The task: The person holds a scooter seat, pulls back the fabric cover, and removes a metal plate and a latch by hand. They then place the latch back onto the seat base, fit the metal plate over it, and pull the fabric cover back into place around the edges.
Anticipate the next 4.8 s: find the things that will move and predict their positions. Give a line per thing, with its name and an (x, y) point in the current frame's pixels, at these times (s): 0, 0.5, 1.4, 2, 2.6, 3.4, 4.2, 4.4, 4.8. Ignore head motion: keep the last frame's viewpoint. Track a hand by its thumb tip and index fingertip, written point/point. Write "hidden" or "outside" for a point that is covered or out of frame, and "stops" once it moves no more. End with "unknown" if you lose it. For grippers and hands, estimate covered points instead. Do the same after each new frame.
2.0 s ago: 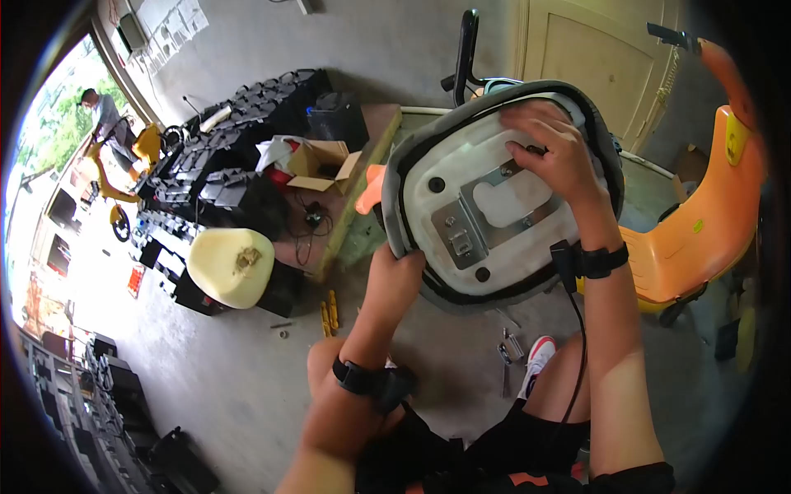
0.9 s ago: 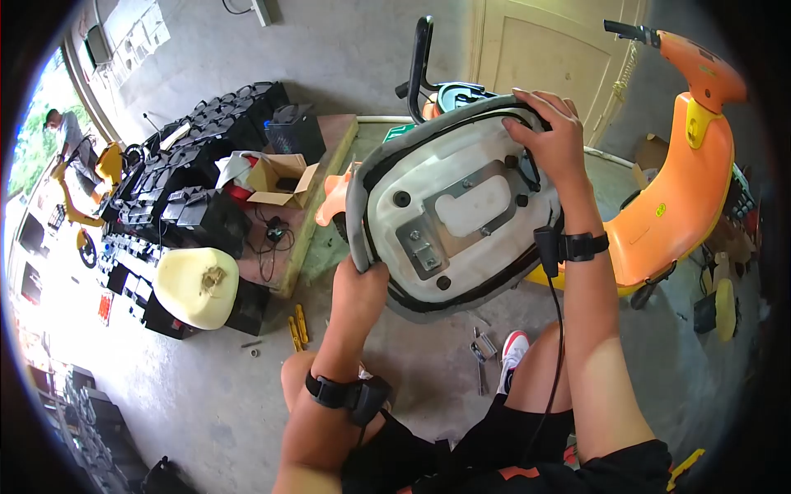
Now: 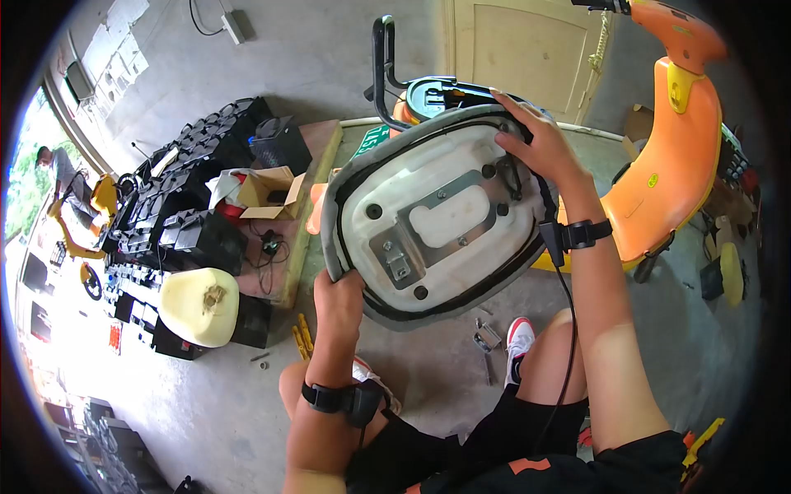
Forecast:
scooter seat with grey fabric cover: (438, 217) (434, 221) (459, 252) (438, 368) (447, 410) (462, 402) (458, 404) (461, 402) (478, 396)
left hand: (356, 278)/(360, 272) (348, 266)/(355, 264) (352, 298)/(350, 288) (328, 274)/(315, 268) (447, 296)/(445, 295) (477, 305)/(481, 301) (454, 335)/(455, 333) (461, 332)/(462, 330) (466, 346)/(471, 339)
right hand: (496, 136)/(497, 91) (512, 136)/(504, 105) (549, 143)/(547, 123) (472, 329)/(485, 294) (415, 385)/(402, 372) (443, 378)/(435, 366) (445, 384)/(436, 379) (448, 379)/(440, 375) (462, 381)/(447, 371)

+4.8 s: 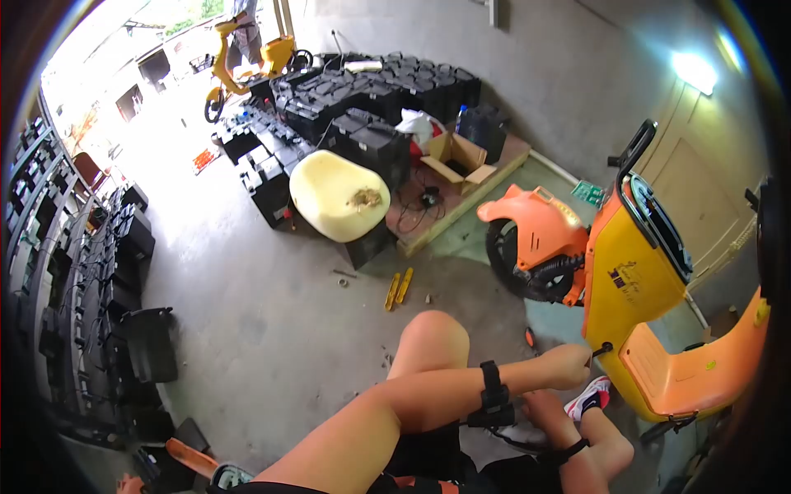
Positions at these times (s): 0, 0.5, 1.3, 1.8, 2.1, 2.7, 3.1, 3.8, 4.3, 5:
scooter seat with grey fabric cover: (525, 426) (534, 401) (542, 402) (532, 409) (513, 385) (519, 362) (516, 359) (516, 356) (520, 353) (526, 359)
left hand: (582, 372)/(583, 371) (552, 351)/(554, 343) (512, 381)/(517, 373) (504, 371)/(513, 369) (487, 370)/(500, 353) (497, 358)/(503, 346) (498, 358)/(504, 344) (495, 360)/(502, 345) (494, 361)/(501, 345) (500, 370)/(508, 352)
right hand: (525, 407)/(520, 392) (546, 387)/(539, 371) (491, 371)/(492, 372) (505, 391)/(505, 384) (504, 367)/(502, 364) (515, 358)/(510, 352) (522, 354)/(515, 350) (524, 360)/(518, 356) (526, 355)/(525, 345) (533, 366)/(539, 355)

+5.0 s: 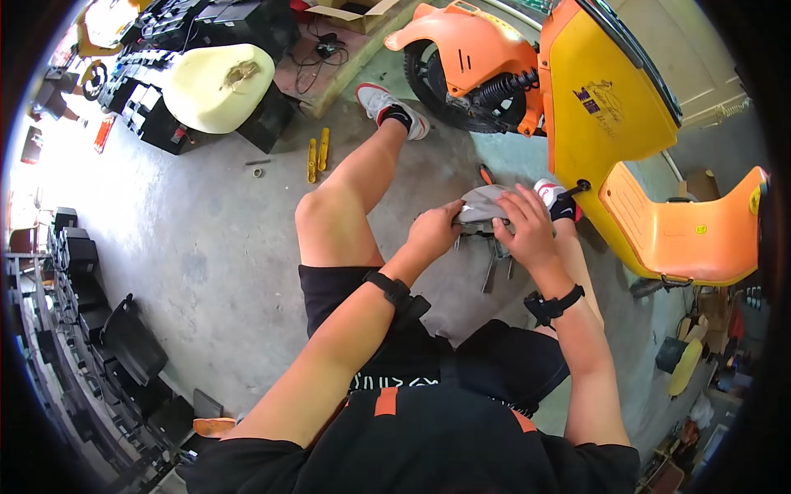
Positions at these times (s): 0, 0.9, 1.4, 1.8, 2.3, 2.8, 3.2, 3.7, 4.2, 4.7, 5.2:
scooter seat with grey fabric cover: (487, 209) (495, 220) (464, 240) (454, 237) (471, 230) (467, 237) (468, 276) (466, 276) (460, 238) (468, 242) (464, 244)
left hand: (456, 227)/(462, 202) (451, 245)/(452, 215) (447, 218)/(441, 209) (448, 234)/(431, 220) (437, 221)/(427, 219) (440, 212)/(422, 217) (450, 221)/(436, 229) (451, 240)/(439, 234) (438, 210)/(423, 197) (452, 219)/(438, 204) (450, 224)/(437, 210)
right hand: (498, 219)/(503, 203) (492, 235)/(499, 219) (446, 302)/(443, 289) (431, 309)/(426, 299) (439, 297)/(442, 285) (429, 292)/(437, 265) (426, 296)/(435, 282) (422, 305)/(433, 286) (429, 275)/(434, 246) (435, 254)/(429, 266) (434, 260)/(433, 265)

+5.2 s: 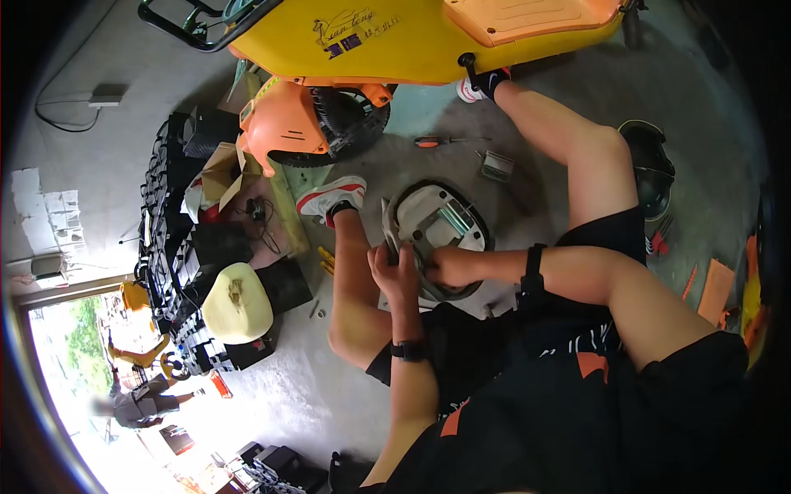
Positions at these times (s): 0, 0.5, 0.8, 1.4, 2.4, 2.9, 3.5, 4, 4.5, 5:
scooter seat with grey fabric cover: (436, 238) (441, 239) (438, 238) (437, 235) (438, 237) (442, 233) (438, 235) (458, 246) (463, 244) (466, 249)
left hand: (405, 244)/(392, 244) (408, 246)/(394, 245) (407, 250)/(397, 246) (405, 244)/(397, 242) (405, 246)/(401, 239) (416, 244)/(412, 240) (411, 240)/(407, 239) (410, 238)/(405, 238) (412, 237)/(405, 235) (420, 236)/(411, 232)
right hand: (425, 277)/(437, 274) (422, 260)/(432, 268) (420, 263)/(432, 261) (423, 257)/(433, 264) (432, 242)/(439, 239) (434, 238)/(442, 235) (432, 240)/(443, 243) (444, 244)/(456, 254) (445, 249)/(465, 264) (445, 259)/(459, 275)

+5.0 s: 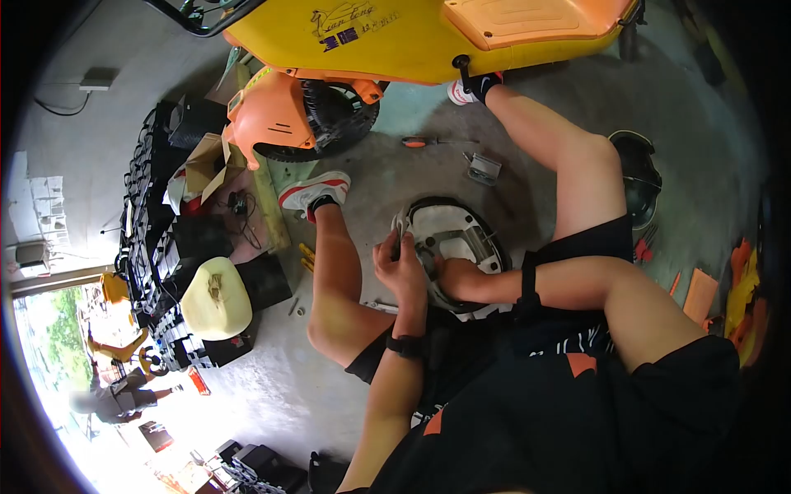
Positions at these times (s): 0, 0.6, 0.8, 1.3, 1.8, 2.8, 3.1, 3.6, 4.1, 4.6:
scooter seat with grey fabric cover: (451, 251) (417, 231) (420, 228) (418, 227) (418, 230) (423, 225) (429, 223) stops
left hand: (405, 236)/(396, 232) (375, 242)/(362, 238) (393, 231)/(364, 237) (403, 247)/(376, 224) (401, 248)/(375, 226) (402, 252)/(385, 221) (406, 257)/(385, 221) (409, 255)/(389, 220) (414, 249)/(392, 222) (413, 246)/(384, 223)
right hand: (430, 260)/(442, 277) (408, 251)/(429, 254) (416, 247)/(434, 247) (415, 243)/(427, 245) (419, 212)/(426, 224) (422, 217)/(426, 209) (425, 215)/(429, 205) (427, 216)/(432, 209) (431, 220)/(436, 219) (427, 230)/(437, 234)

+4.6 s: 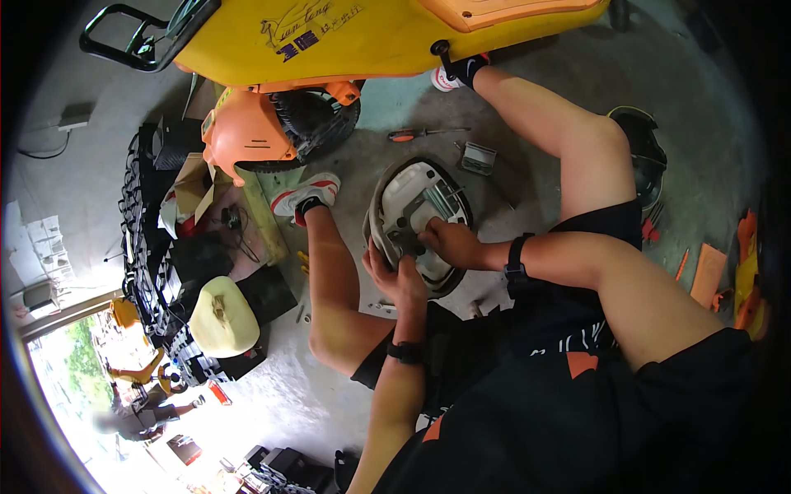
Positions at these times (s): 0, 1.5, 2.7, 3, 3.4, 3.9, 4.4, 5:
left hand: (406, 257)/(374, 235) (400, 256)/(371, 233) (405, 264)/(383, 228) (407, 264)/(389, 228) (403, 263)/(389, 230) (409, 262)/(391, 230) (409, 263)/(382, 240) (416, 251)/(383, 234)
right hand: (421, 235)/(432, 236) (416, 233)/(423, 257) (417, 219)/(427, 198) (419, 217)/(422, 193) (422, 219)/(430, 199) (425, 227)/(439, 229) (419, 237)/(436, 257) (420, 241)/(432, 278)

